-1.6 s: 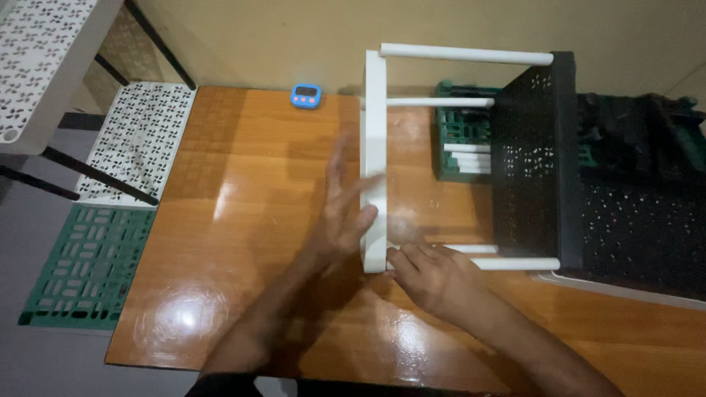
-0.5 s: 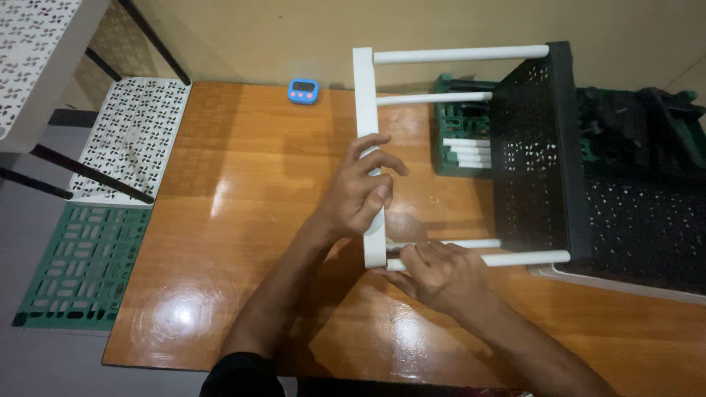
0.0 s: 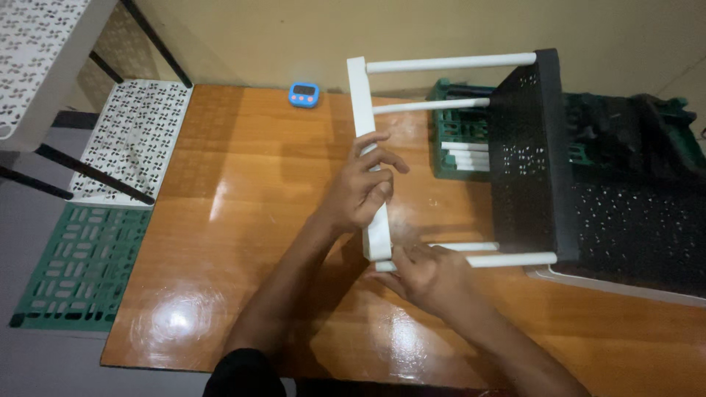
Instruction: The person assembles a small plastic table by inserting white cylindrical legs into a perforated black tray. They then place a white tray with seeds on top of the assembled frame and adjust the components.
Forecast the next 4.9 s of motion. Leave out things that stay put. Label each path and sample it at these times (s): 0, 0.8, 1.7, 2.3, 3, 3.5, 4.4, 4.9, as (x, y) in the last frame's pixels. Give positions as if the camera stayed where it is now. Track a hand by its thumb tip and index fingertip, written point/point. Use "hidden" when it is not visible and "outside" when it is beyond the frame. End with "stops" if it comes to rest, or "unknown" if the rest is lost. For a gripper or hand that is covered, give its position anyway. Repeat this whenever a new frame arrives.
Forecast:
white perforated tray: (368, 160) (378, 167) (364, 217) (362, 212) (363, 207) (361, 207) (364, 207) (358, 218)
black tray with white legs: (529, 160) (541, 175) (539, 211) (529, 216) (533, 214) (535, 218) (534, 224) (529, 223)
left hand: (390, 188)/(382, 199) (397, 206)/(395, 207) (363, 158)/(339, 108) (366, 150)/(344, 110) (377, 335)/(371, 303) (377, 327)/(353, 307) (374, 321)/(372, 313) (374, 317)/(363, 306)
right hand: (373, 278)/(401, 259) (393, 288)/(402, 257) (452, 135)/(440, 105) (444, 129)/(435, 94) (448, 338)/(431, 317) (450, 332)/(434, 306) (411, 343)/(409, 312) (525, 222)/(569, 171)

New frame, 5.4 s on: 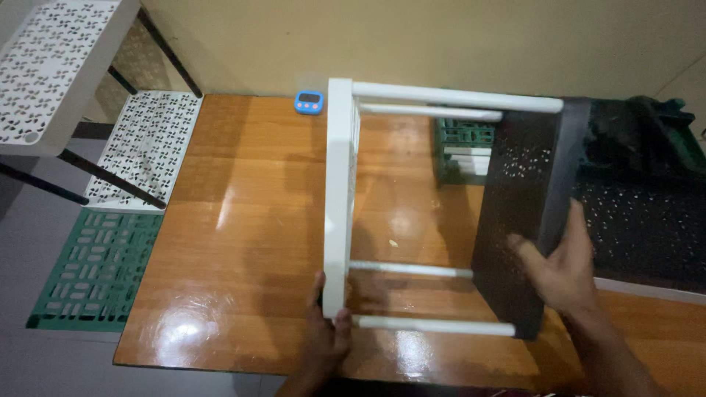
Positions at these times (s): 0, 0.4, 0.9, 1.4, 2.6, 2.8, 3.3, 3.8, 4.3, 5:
white perforated tray: (340, 198) (310, 151) (277, 154) (328, 135) (365, 158) (364, 162) (369, 175) (377, 206) (371, 209) (373, 210)
black tray with white legs: (527, 210) (579, 162) (609, 156) (551, 116) (519, 143) (521, 147) (531, 166) (533, 170) (534, 181) (542, 187)
left hand: (344, 311)/(318, 279) (306, 274)/(307, 232) (213, 231)/(232, 193) (338, 268)/(331, 220) (351, 179)/(361, 163) (342, 131)/(345, 118) (367, 87)/(367, 82) (360, 102)/(377, 118) (359, 102)/(373, 118) (364, 104)/(374, 122)
right hand: (517, 237)/(538, 201) (512, 243)/(585, 214) (560, 278)/(603, 214) (646, 206)/(566, 157) (516, 183)/(526, 132) (454, 149)/(447, 108) (402, 90)/(401, 81) (375, 106)/(375, 104) (375, 106)/(386, 110) (378, 114)/(400, 120)

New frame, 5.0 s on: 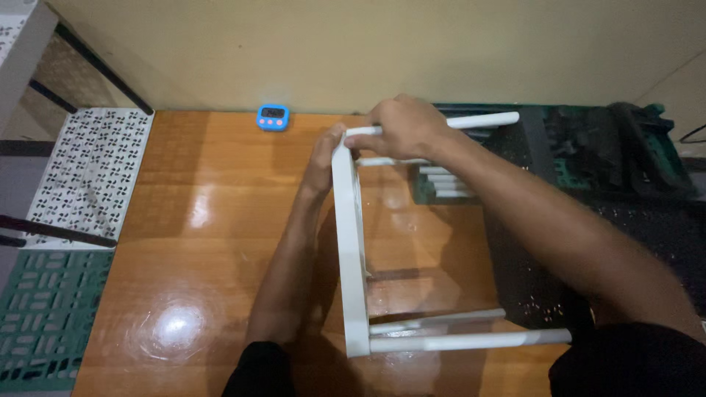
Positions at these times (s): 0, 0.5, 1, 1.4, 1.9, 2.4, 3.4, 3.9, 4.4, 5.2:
white perforated tray: (351, 245) (348, 245) (348, 248) (352, 252) (347, 240) (365, 235) (341, 191) (344, 155) stops
black tray with white legs: (533, 226) (526, 224) (533, 226) (529, 233) (529, 234) (546, 274) (508, 190) (498, 146) (512, 136) (519, 142)
left hand: (334, 129)/(347, 147) (330, 129)/(346, 142) (330, 128)/(344, 139) (341, 128)/(364, 146) (317, 114)/(324, 104) (363, 333)/(371, 294) (352, 270)/(351, 252) (357, 209)/(356, 197) (375, 232)/(375, 234) (372, 238)/(378, 228)
right hand: (350, 146)/(375, 148) (353, 144)/(365, 147) (353, 153)/(361, 141) (363, 156)/(354, 131) (361, 154)/(347, 126) (468, 253)/(471, 193) (508, 181)/(503, 150) (489, 150)/(498, 109) (381, 244)/(380, 218) (363, 225)/(378, 224)

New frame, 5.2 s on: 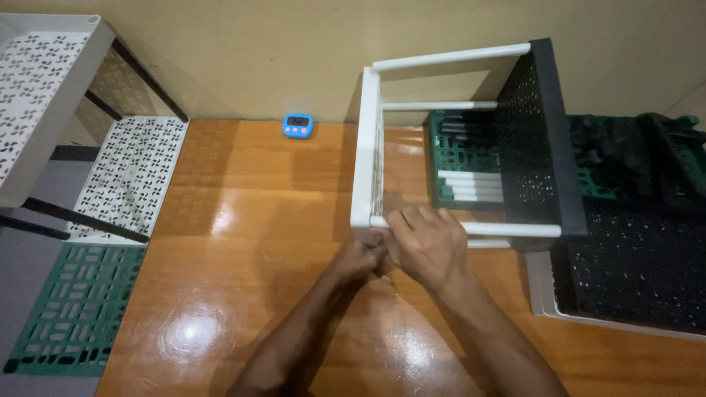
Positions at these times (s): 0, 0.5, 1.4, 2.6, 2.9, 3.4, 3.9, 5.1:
white perforated tray: (367, 154) (368, 148) (380, 148) (388, 167) (387, 164) (374, 170) (346, 178) (389, 181)
black tray with white legs: (541, 147) (546, 148) (548, 149) (555, 173) (570, 170) (585, 169) (584, 143) (404, 158)
left hand: (391, 240)/(398, 230) (389, 239)/(392, 244) (396, 235)/(384, 189) (399, 243)/(390, 218) (382, 220)/(386, 216) (360, 208)/(359, 211) (344, 216)/(337, 210) (361, 200)/(354, 179)
right hand: (382, 224)/(397, 224) (377, 226)/(394, 223) (395, 238)/(421, 219) (545, 234)/(549, 213) (575, 229)/(577, 208) (586, 224)/(591, 209) (597, 211)/(604, 198) (415, 253)/(440, 216)

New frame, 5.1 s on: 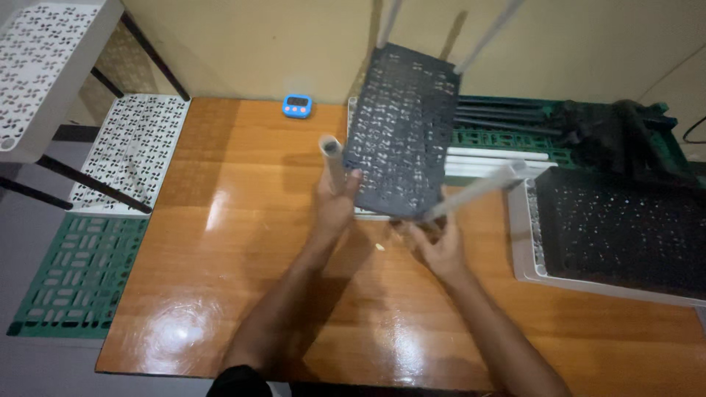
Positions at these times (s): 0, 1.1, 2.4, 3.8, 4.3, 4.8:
black tray with white legs: (400, 132) (277, 182) stops
black perforated tray without legs: (623, 232) (623, 232) (663, 231) (640, 224) stops
left hand: (358, 175)/(351, 155) (242, 222)/(228, 201) (493, 290)/(500, 242) (509, 287)/(517, 248) (526, 295)/(541, 247) (525, 302)/(532, 251)
right hand: (410, 226)/(434, 191) (389, 242)/(392, 213) (530, 235)/(551, 207) (557, 220)/(592, 196) outside outside

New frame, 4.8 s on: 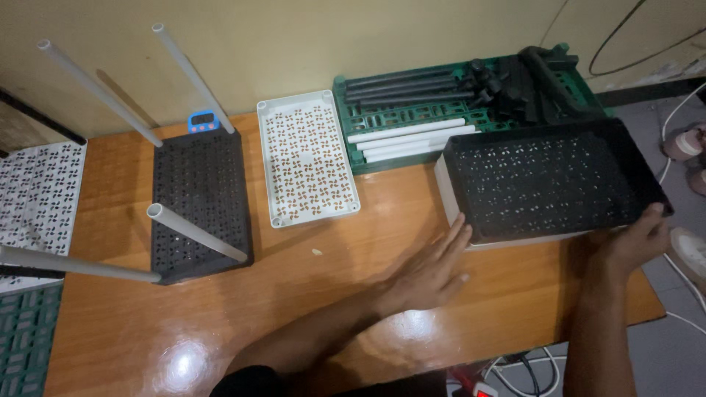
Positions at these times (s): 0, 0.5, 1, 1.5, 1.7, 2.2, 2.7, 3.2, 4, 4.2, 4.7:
white perforated tray: (307, 160) (307, 160) (307, 160) (305, 173) (296, 174) (364, 193) (507, 167) (568, 176) (563, 177) (551, 177) (551, 177)
black perforated tray without legs: (554, 182) (537, 189) stops
left hand: (466, 277)/(465, 226) (429, 274)/(443, 245) (315, 231)/(300, 201) (315, 239)/(309, 227) (305, 245)/(297, 225) (314, 300)/(314, 285) (414, 244)/(407, 214) (478, 262)/(487, 214) (471, 270)/(467, 212) (405, 254)/(402, 216) (330, 246)/(327, 222)
right hand: (658, 208)/(634, 202) (662, 234)/(674, 227) (359, 219)/(367, 187) (366, 217)/(366, 200) (366, 217)/(365, 193) (408, 291)/(377, 280) (464, 296)/(463, 271) (504, 240)/(501, 222) (495, 229)/(497, 213) (452, 235)/(454, 223) (352, 229)/(352, 220)

